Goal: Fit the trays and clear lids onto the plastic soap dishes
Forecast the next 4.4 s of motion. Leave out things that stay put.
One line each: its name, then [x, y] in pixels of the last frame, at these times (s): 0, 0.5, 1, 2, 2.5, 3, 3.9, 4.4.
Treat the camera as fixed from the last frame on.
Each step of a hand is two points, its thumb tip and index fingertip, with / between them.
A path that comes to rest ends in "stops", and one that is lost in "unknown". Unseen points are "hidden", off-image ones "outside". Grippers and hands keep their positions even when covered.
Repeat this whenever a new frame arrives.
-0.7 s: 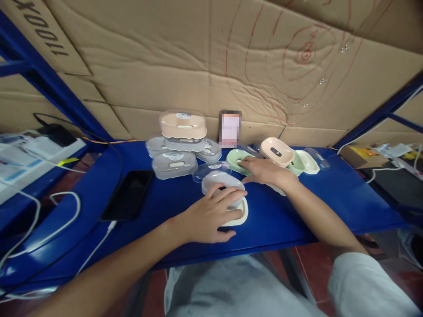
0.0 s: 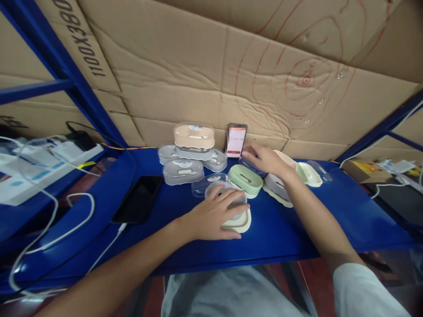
gray slotted soap tray: [225, 195] [225, 195] [227, 196] [234, 225] stops
cream soap dish base: [235, 219] [234, 219] [234, 219] [237, 242] stops
peach slotted soap tray: [194, 137] [194, 137] [194, 137] [206, 143] [208, 170] [219, 183] stops
clear lid with sticker: [194, 129] [194, 129] [194, 129] [207, 137] [209, 136] hidden hidden hidden
gray slotted soap tray: [183, 172] [183, 172] [183, 172] [183, 172] [183, 172] [183, 172] [184, 184] [186, 197]
clear lid with sticker: [183, 166] [183, 166] [183, 166] hidden hidden hidden [184, 179] hidden
gray slotted soap tray: [194, 152] [194, 152] [194, 152] [196, 158] [191, 154] [187, 154] [178, 157] [177, 159]
left hand: [239, 237]/[249, 207] [239, 234]/[249, 208] [239, 225]/[245, 201] [199, 170]/[189, 152] [195, 168]/[188, 145] [181, 153]/[176, 147] [164, 146]/[165, 149] [158, 148]/[158, 148]
right hand: [241, 154]/[242, 149] [227, 135]/[239, 118] [228, 134]/[238, 123] [213, 152]/[211, 135] [210, 131]/[214, 140] [196, 158]/[194, 150] [200, 189]/[185, 173] [193, 152]/[200, 161]

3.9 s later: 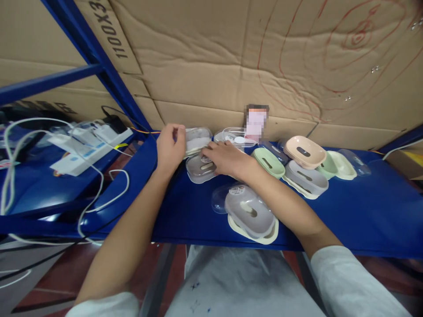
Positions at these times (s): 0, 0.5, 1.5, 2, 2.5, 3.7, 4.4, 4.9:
gray slotted soap tray: [249, 210] [249, 210] [249, 210] [249, 210] [249, 210] [247, 210] [269, 198] [293, 202]
cream soap dish base: [253, 227] [253, 227] [253, 227] [253, 227] [253, 227] [253, 227] [266, 219] [269, 220]
gray slotted soap tray: [203, 167] [204, 179] [204, 179] [204, 179] [204, 179] [205, 190] [203, 196] [190, 188]
clear lid with sticker: [202, 162] hidden hidden hidden [189, 176] stops
gray slotted soap tray: [197, 140] [196, 143] [199, 142] [201, 148] [202, 153] [205, 149] stops
cream soap dish base: hidden [197, 152] [201, 154] [204, 158] stops
gray slotted soap tray: hidden hidden hidden [198, 139] [197, 141] [214, 136] stops
clear lid with sticker: hidden [189, 134] [184, 129] hidden hidden [201, 127] stops
left hand: [184, 128]/[185, 132] [178, 132]/[178, 132] [182, 131]/[181, 130] [190, 145]/[193, 143] [198, 153]/[200, 148] [227, 224]/[241, 202] [231, 227]/[250, 214] [217, 212]/[232, 195]
right hand: [218, 173]/[203, 157] [212, 135]/[218, 146] [233, 137]/[227, 124] unknown

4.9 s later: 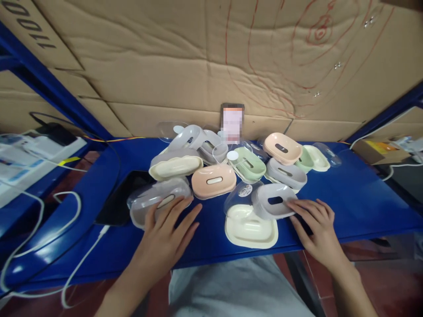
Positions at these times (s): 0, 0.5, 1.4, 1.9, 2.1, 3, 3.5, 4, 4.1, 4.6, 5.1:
gray slotted soap tray: [276, 200] [269, 190] [301, 205] [300, 209] [254, 222] [225, 228] [220, 229] [221, 223] [221, 222] [225, 226] [224, 225]
cream soap dish base: [251, 226] [244, 244] [222, 232] [227, 232] [218, 234] [224, 240] hidden hidden hidden hidden hidden
clear lid with sticker: [241, 195] [241, 195] [252, 194] [251, 191] [251, 191] [251, 191] [251, 191] [258, 190] [256, 193] [225, 221] [224, 221]
left hand: [195, 227]/[209, 206] [224, 254]/[224, 248] [212, 255]/[215, 248] [211, 255]/[218, 236] [211, 256]/[216, 231] [213, 257]/[213, 252] [218, 257]/[216, 251] [212, 245]/[217, 233] [209, 245]/[214, 235] [210, 249]/[214, 227] [209, 248]/[214, 228]
right hand: [293, 218]/[285, 205] [276, 211]/[270, 198] [263, 211]/[255, 198] [304, 231]/[302, 217] [265, 243]/[258, 233] [243, 252]/[236, 237] [242, 247]/[230, 237] [269, 208]/[266, 192] [266, 209]/[264, 193] [251, 235]/[239, 222] [246, 242]/[234, 230]

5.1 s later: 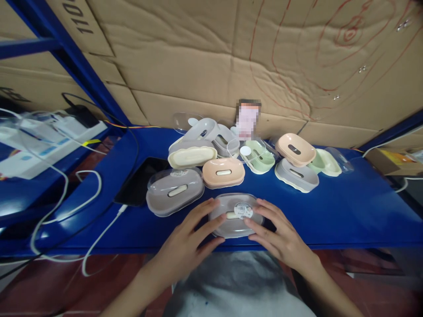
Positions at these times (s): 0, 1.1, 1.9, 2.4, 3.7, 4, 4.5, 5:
gray slotted soap tray: [236, 216] [235, 214] [246, 231] [332, 224] [358, 199] stops
clear lid with sticker: [237, 212] [237, 210] [248, 228] [337, 221] [361, 196] stops
peach slotted soap tray: [223, 173] [223, 173] [223, 173] [223, 173] [233, 182] [214, 220] [231, 204] [230, 205]
cream soap dish base: hidden hidden hidden hidden [237, 210] [244, 196] [237, 221] [233, 222]
clear lid with sticker: [253, 151] [252, 152] [278, 186] stops
left hand: [219, 236]/[226, 218] [217, 232]/[224, 215] [227, 251]/[235, 231] [226, 242]/[237, 220] [228, 203]/[239, 193] [202, 243]/[217, 234] [228, 222]/[240, 209] [218, 225]/[226, 212]
right hand: [254, 235]/[245, 222] [254, 161]/[247, 155] [262, 261]/[250, 223] [339, 244]/[340, 221] [263, 223]/[250, 208] [253, 223]/[241, 210] [261, 227]/[256, 213] [252, 225]/[246, 212]

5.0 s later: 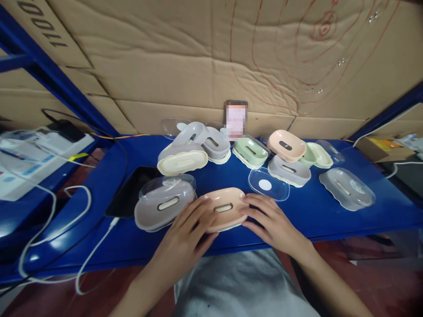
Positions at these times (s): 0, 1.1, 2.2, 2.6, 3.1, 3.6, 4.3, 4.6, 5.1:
peach slotted soap tray: [223, 208] [233, 220] [232, 220] [236, 217] [392, 195] [388, 194] [376, 190] stops
clear lid with sticker: [268, 184] [268, 184] [232, 217] [236, 213] [395, 190] [391, 189] [380, 185] stops
gray slotted soap tray: [165, 206] [165, 206] [165, 206] [165, 206] [178, 208] [213, 213] [222, 207] [238, 179] [263, 185]
cream soap dish base: hidden hidden hidden hidden hidden hidden [222, 226] [228, 213] [229, 215]
clear lid with sticker: [167, 186] [167, 186] [167, 186] [167, 186] [167, 186] [167, 186] [167, 186] [167, 186] [187, 188]
left hand: [213, 229]/[220, 215] [220, 241]/[229, 232] [219, 240]/[222, 207] [218, 237]/[221, 210] [205, 226]/[204, 210] [214, 231]/[223, 216] [209, 230]/[207, 203] [212, 235]/[218, 215] [185, 209]/[182, 190]
right hand: [247, 225]/[240, 213] [292, 185]/[288, 174] [252, 238]/[237, 221] [254, 237]/[244, 218] [376, 197]/[413, 193] unknown

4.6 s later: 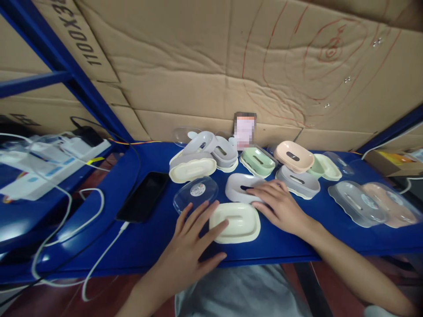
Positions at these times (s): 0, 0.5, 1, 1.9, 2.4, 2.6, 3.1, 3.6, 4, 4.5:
gray slotted soap tray: [247, 188] [272, 195] [233, 219] [234, 227] [234, 225] [233, 222] [231, 220] [182, 219] [176, 209] [183, 208]
clear lid with sticker: [196, 195] [197, 195] [206, 197] [230, 213] [235, 219] [234, 218] [231, 215] [182, 214] [176, 204] [183, 203]
gray slotted soap tray: [190, 158] [190, 158] [190, 158] [190, 158] [190, 158] [190, 158] [190, 158] [190, 160] [229, 188] [238, 185]
cream soap dish base: [193, 170] [193, 170] [193, 170] [193, 170] [193, 170] [193, 170] [193, 170] [191, 171] [211, 189] [239, 212]
left hand: [219, 245]/[226, 225] [193, 217]/[191, 197] [188, 219]/[191, 200] [209, 234]/[216, 215] [224, 249]/[224, 225] [224, 245]/[224, 225] [221, 240]/[222, 226] [169, 238]/[168, 221] [167, 230]/[164, 213] [233, 244]/[241, 224]
right hand: [253, 205]/[245, 193] [280, 213]/[272, 200] [242, 239]/[231, 228] [247, 252]/[246, 239] [254, 242]/[245, 222] [253, 239]/[243, 221] [254, 238]/[241, 220] [206, 176]/[193, 158] [234, 199]/[225, 189] [243, 199]/[235, 190]

